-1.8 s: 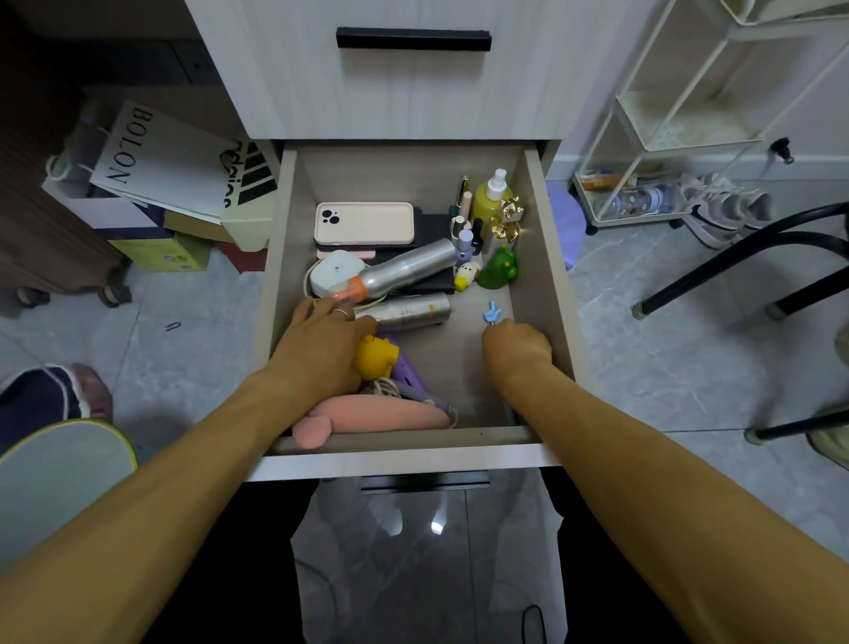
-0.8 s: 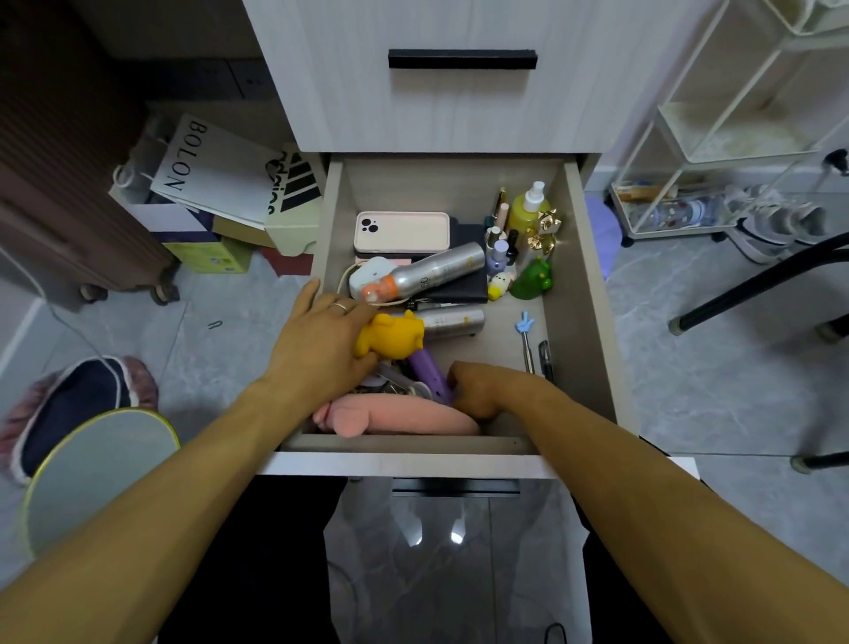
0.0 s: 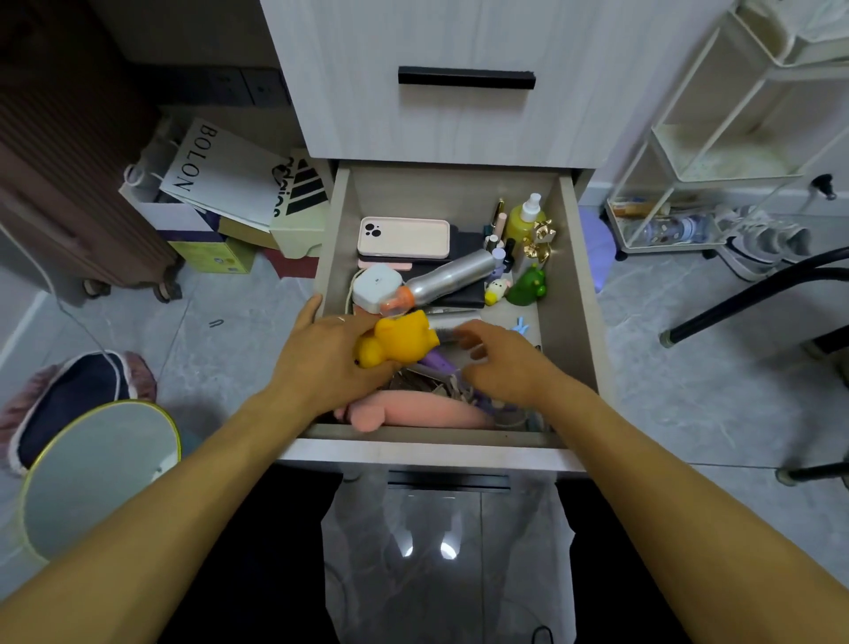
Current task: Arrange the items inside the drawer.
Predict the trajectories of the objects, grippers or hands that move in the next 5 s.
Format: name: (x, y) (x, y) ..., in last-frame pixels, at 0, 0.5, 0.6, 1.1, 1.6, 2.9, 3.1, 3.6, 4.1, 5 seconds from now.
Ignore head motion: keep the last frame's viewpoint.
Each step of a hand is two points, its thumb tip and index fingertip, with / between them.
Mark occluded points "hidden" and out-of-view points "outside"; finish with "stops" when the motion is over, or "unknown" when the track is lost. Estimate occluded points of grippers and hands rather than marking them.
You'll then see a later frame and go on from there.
yellow rubber toy: (399, 340) (409, 377) (417, 372) (467, 355) hidden hidden (543, 420) stops
silver bottle with orange neck: (451, 324) (451, 324) (451, 324) (442, 344) hidden hidden (487, 389) stops
pink and white device with cable: hidden hidden hidden hidden hidden (371, 312) (376, 294) (425, 351) (457, 324) (419, 257)
purple plastic tool: (439, 361) (439, 361) (439, 361) (439, 361) (444, 351) (423, 432) stops
left hand: (400, 359)/(387, 329) (349, 354)/(372, 342) (346, 356)/(365, 345) (400, 369)/(412, 350) (370, 359)/(362, 350) (371, 340)/(359, 298) (371, 331)/(343, 257) (367, 348)/(360, 314) (426, 344)/(431, 317) (381, 268)/(392, 267)
right hand: (464, 368)/(450, 331) (405, 375)/(407, 370) (414, 366)/(415, 345) (464, 353)/(454, 323) (446, 363)/(458, 373) (450, 339)/(443, 341) (450, 311)/(437, 306) (452, 321)/(440, 322) (502, 335)/(485, 327) (469, 319)/(467, 303)

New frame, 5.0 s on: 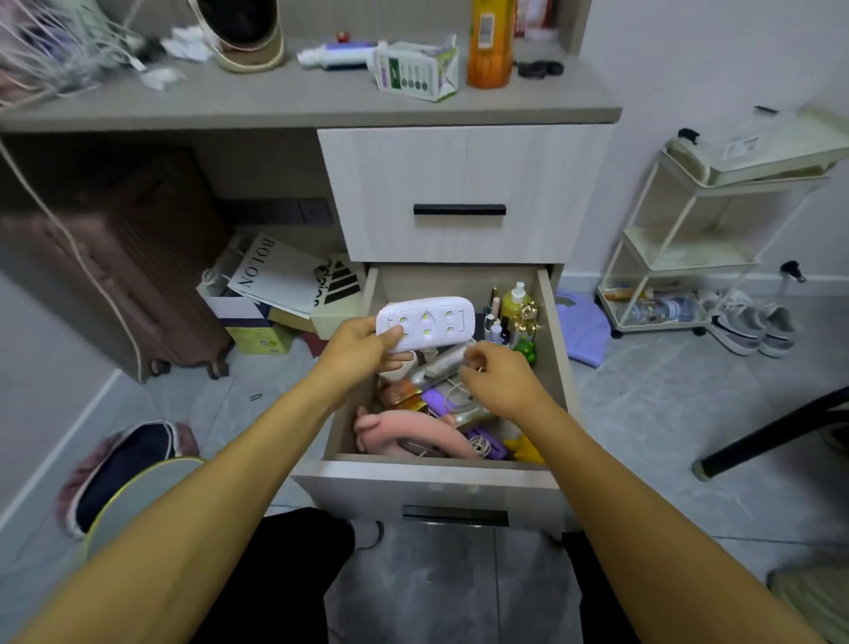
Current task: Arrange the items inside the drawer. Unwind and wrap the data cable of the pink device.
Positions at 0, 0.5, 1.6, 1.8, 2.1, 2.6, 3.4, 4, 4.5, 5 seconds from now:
pink and white device with cable: (426, 324) (376, 341) (455, 603) (449, 613) outside outside outside outside outside outside
left hand: (400, 331)/(408, 331) (336, 358)/(352, 357) (448, 595)/(456, 570) (443, 594)/(451, 572) (424, 595)/(421, 590) (435, 616)/(415, 590) (442, 633)/(442, 633) (439, 608)/(440, 599) (448, 624)/(447, 596) (439, 612)/(448, 627)
right hand: (464, 369)/(464, 359) (381, 401)/(376, 398) (462, 552)/(449, 532) (453, 559)/(450, 524) (428, 621)/(425, 590) (474, 603)/(457, 595) outside/(462, 635) (470, 643)/(459, 628) (472, 633)/(468, 642) (481, 637)/(476, 643)

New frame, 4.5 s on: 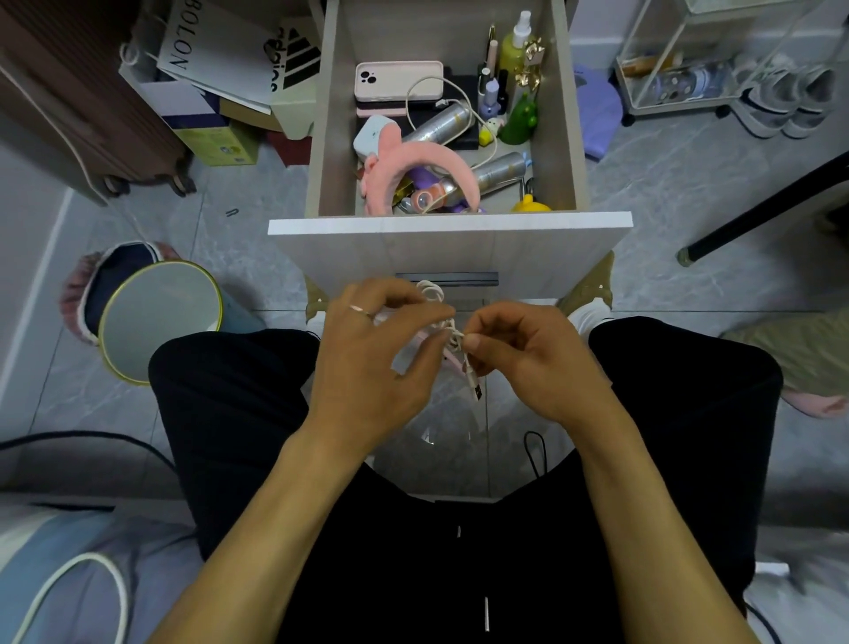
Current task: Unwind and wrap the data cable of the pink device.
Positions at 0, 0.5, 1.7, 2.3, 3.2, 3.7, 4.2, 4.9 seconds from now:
pink and white device with cable: (451, 357) (458, 358) (452, 348) (443, 390) (435, 343) (435, 377) (436, 367) (463, 378)
left hand: (441, 327)/(440, 307) (433, 327)/(441, 334) (439, 322)/(448, 327) (429, 318)/(437, 316) (405, 314)/(410, 314) (443, 344)/(449, 322) (424, 335)/(434, 329) (447, 332)/(440, 317)
right hand: (463, 339)/(460, 343) (472, 340)/(467, 343) (462, 332)/(452, 322) (454, 330)/(454, 340) (464, 328)/(472, 332) (476, 318)/(478, 324) (462, 327)/(455, 321) (457, 336)/(456, 323)

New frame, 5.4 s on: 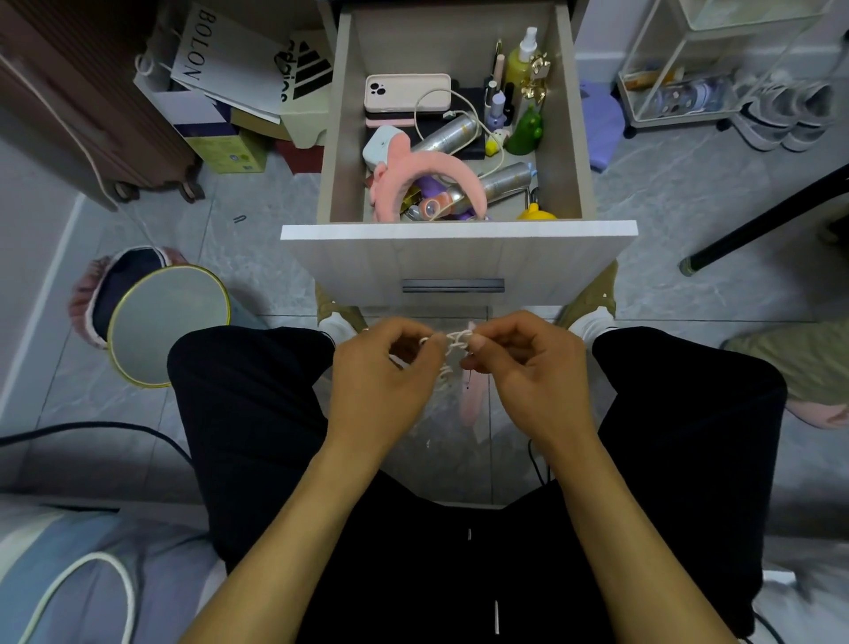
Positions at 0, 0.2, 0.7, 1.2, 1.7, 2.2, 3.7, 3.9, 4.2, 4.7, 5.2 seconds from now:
pink and white device with cable: (472, 393) (457, 367) (469, 379) (466, 361) (456, 374) (471, 384) (457, 370) (448, 392) (502, 360) (453, 364) (443, 369)
left hand: (440, 332)/(439, 339) (438, 326)/(447, 334) (470, 331)/(469, 337) (455, 325)/(454, 333) (429, 329)/(432, 339) (439, 326)/(437, 338) (424, 334)/(433, 339) (423, 335)/(429, 339) (427, 341)/(426, 343) (436, 361)/(433, 342) (433, 357)/(434, 347)
right hand: (471, 336)/(471, 337) (484, 326)/(481, 326) (480, 340)/(476, 337) (472, 331)/(469, 321) (466, 334)/(463, 334) (474, 327)/(464, 352) (458, 351)/(443, 337) (457, 359)/(457, 334) (455, 356)/(448, 346) (456, 348)/(461, 335) (457, 365)/(450, 358)

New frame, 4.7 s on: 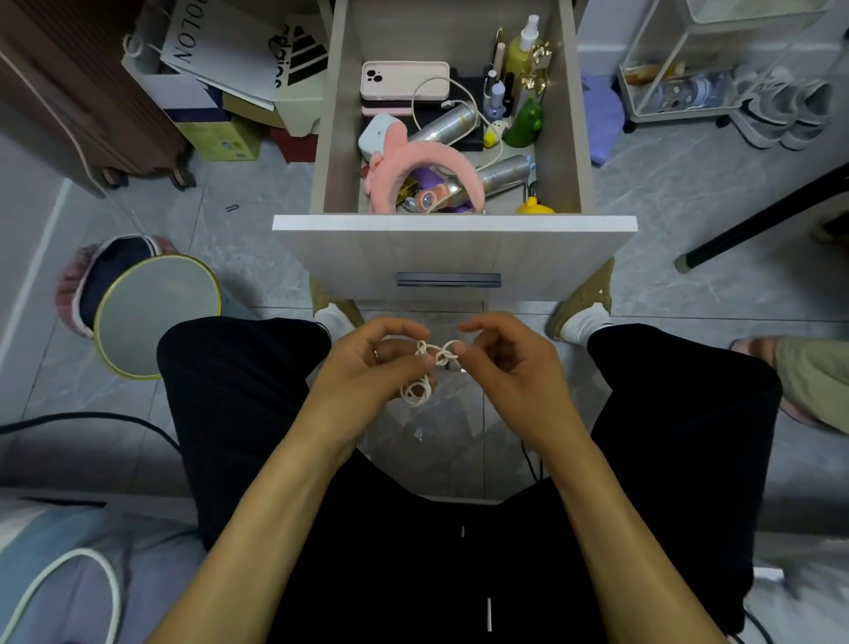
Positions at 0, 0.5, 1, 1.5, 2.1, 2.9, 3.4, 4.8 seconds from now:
pink and white device with cable: (448, 360) (438, 366) (442, 375) (460, 393) (464, 384) (449, 388) (451, 387) (447, 371)
left hand: (432, 357)/(428, 338) (428, 353)/(430, 343) (439, 342)/(449, 350) (437, 344)/(452, 339) (448, 343)/(456, 343) (409, 337)/(428, 349) (421, 350)/(428, 350) (422, 355)/(425, 336)
right hand: (452, 344)/(457, 331) (452, 362)/(446, 354) (455, 354)/(458, 353) (460, 356)/(463, 356) (473, 356)/(469, 360) (471, 372)/(465, 374) (466, 374)/(470, 382) (486, 348)/(483, 351)

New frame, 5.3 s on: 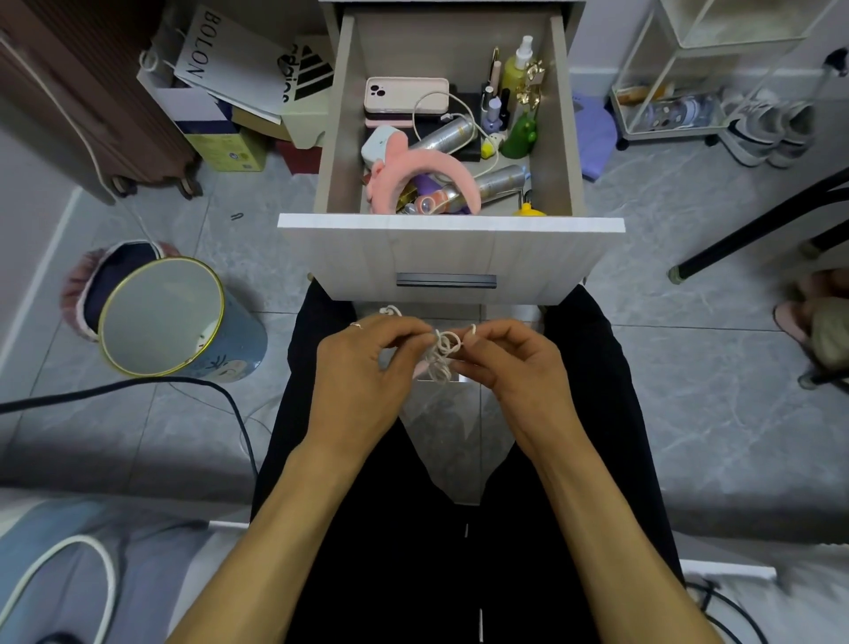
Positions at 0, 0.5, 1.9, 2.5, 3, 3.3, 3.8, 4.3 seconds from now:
pink and white device with cable: (438, 365) (447, 367) (440, 401) (437, 383) (480, 392) (453, 372) (447, 374) (451, 407)
left hand: (426, 333)/(430, 327) (449, 359)/(436, 334) (450, 348)/(456, 351) (421, 344)/(431, 339) (455, 373)/(450, 374) (408, 345)/(415, 350) (428, 342)/(428, 339) (433, 359)/(447, 325)
right hand: (467, 339)/(466, 340) (464, 340)/(459, 340) (478, 353)/(486, 342) (505, 338)/(502, 354) (469, 352)/(466, 377) (502, 331)/(491, 361) (445, 369)/(444, 320) (457, 360)/(448, 368)

